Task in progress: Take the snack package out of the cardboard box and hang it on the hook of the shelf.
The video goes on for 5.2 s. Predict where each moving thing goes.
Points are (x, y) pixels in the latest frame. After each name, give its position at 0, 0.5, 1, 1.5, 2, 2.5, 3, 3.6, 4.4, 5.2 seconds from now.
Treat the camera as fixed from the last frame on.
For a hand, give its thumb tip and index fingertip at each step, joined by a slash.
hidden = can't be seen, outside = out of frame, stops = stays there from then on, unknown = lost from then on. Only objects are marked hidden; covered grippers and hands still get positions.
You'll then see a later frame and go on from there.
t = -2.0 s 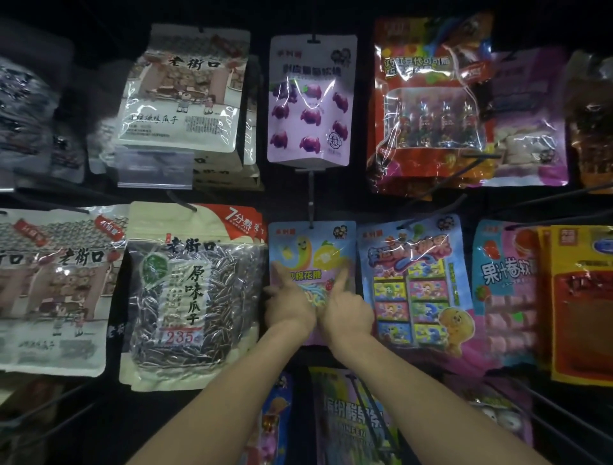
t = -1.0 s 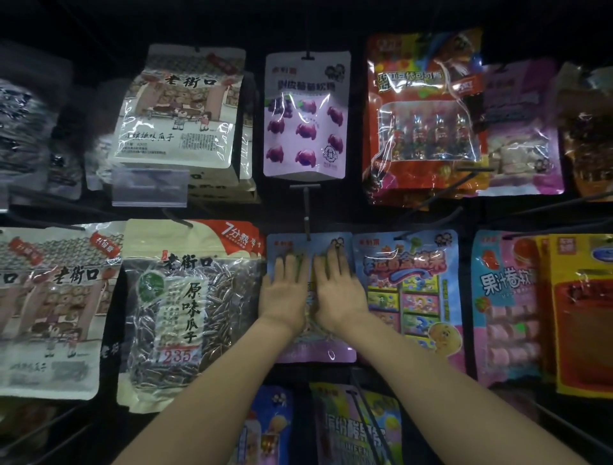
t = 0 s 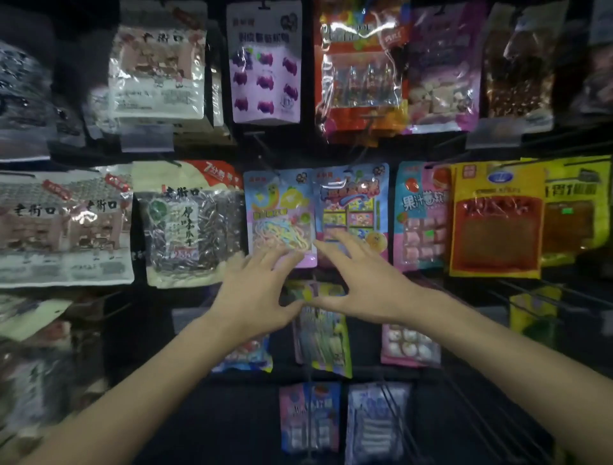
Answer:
blue and pink marshmallow packet: hidden hidden outside outside outside outside outside outside (343, 448) (289, 292)
left hand: (307, 301)/(300, 250) outside/(371, 464) outside outside outside outside outside outside (311, 405)/(312, 398) (254, 219)/(256, 228)
right hand: (309, 299)/(313, 233) outside/(418, 457) outside outside outside outside outside outside (368, 403)/(369, 375) (308, 222)/(315, 229)

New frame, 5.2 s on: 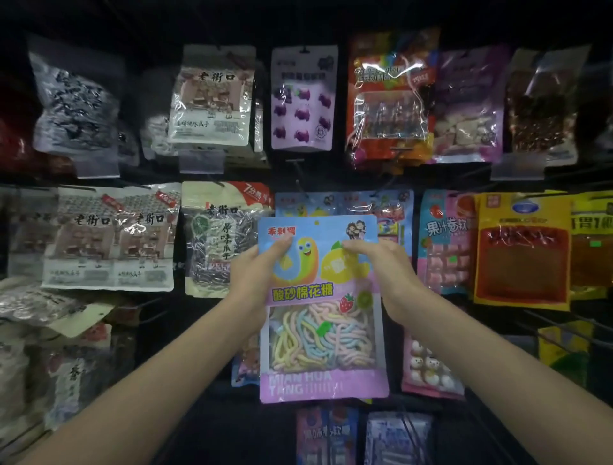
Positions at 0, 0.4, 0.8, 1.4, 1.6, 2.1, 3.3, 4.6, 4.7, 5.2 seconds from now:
blue and pink marshmallow packet: (322, 308) (300, 258) (299, 251) (302, 259) (306, 258) (307, 240) stops
left hand: (293, 239)/(292, 247) (277, 188)/(271, 207) (281, 184)/(270, 201) (283, 189)/(260, 211) (285, 206)/(272, 221) (302, 245)/(277, 234) (306, 254)/(276, 226) (314, 248)/(301, 204) (316, 249)/(302, 204) (314, 254)/(303, 209)
right hand: (341, 243)/(346, 251) (313, 198)/(320, 203) (317, 195)/(321, 202) (313, 224)/(323, 240) (318, 262)/(326, 264) (322, 237)/(344, 216) (317, 248)/(340, 231) (315, 236)/(313, 198) (316, 238)/(314, 198) (318, 254)/(316, 215)

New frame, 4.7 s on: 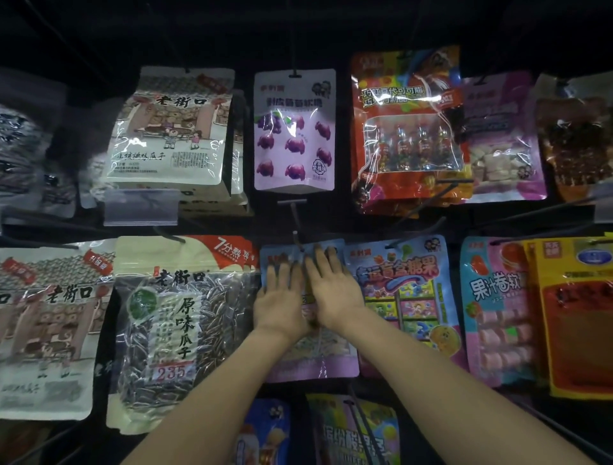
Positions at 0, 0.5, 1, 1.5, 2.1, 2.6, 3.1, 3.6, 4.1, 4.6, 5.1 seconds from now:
left hand: (316, 319)/(294, 259) (314, 328)/(298, 266) (321, 381)/(307, 331) outside unknown
right hand: (316, 304)/(311, 251) (320, 328)/(315, 273) (340, 366)/(343, 297) outside unknown

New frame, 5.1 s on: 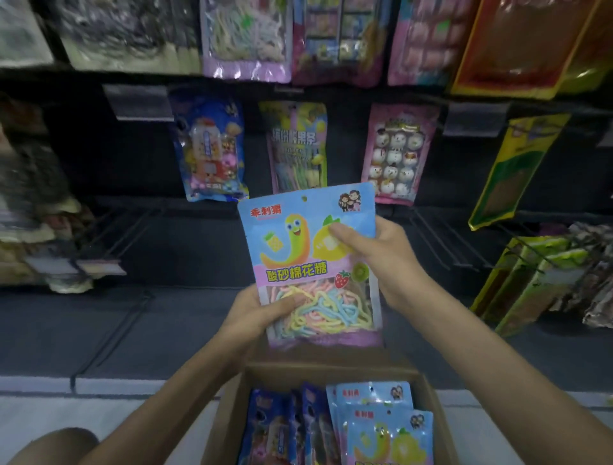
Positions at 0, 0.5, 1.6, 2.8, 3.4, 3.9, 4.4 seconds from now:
blue and pink marshmallow packet: (314, 267) (282, 171) outside outside outside outside outside
left hand: (301, 299)/(300, 291) (238, 96)/(248, 111) outside outside outside (223, 2)/outside (243, 20)/outside
right hand: (335, 228)/(336, 222) (312, 117)/(311, 116) outside outside (244, 13)/outside (247, 24)/outside (260, 43)/outside

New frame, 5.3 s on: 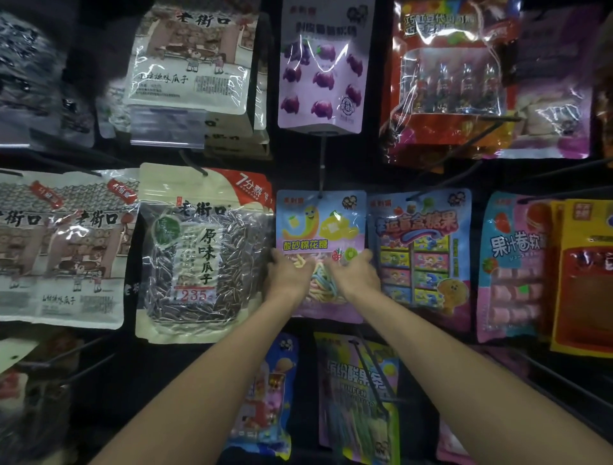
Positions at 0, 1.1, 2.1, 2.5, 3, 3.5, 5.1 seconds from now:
blue and pink marshmallow packet: (320, 255) (311, 255) (314, 216) stops
left hand: (309, 257)/(269, 247) (315, 299)/(314, 251) outside unknown
right hand: (327, 256)/(363, 257) (332, 298)/(330, 259) outside unknown

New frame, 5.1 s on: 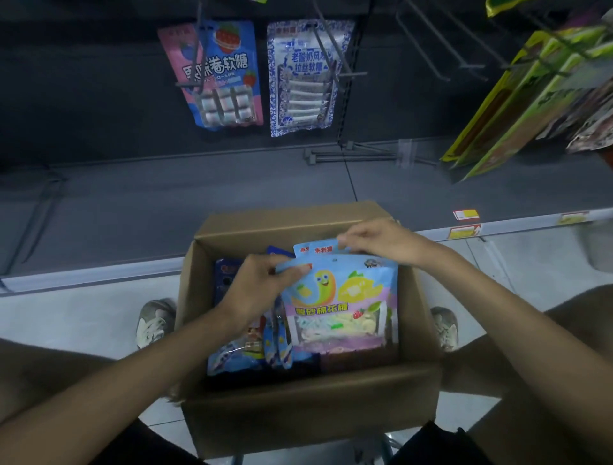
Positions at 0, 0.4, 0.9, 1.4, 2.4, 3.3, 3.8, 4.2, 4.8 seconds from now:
blue and pink marshmallow packet: (339, 303) (302, 244) (309, 215) (257, 230) outside hidden hidden hidden hidden
left hand: (305, 266)/(307, 274) (256, 191)/(264, 197) (273, 219)/(288, 230) (260, 199)/(272, 215) outside unknown
right hand: (337, 239)/(340, 251) (330, 253)/(321, 239) (350, 200)/(326, 210) (332, 208)/(307, 213) outside unknown

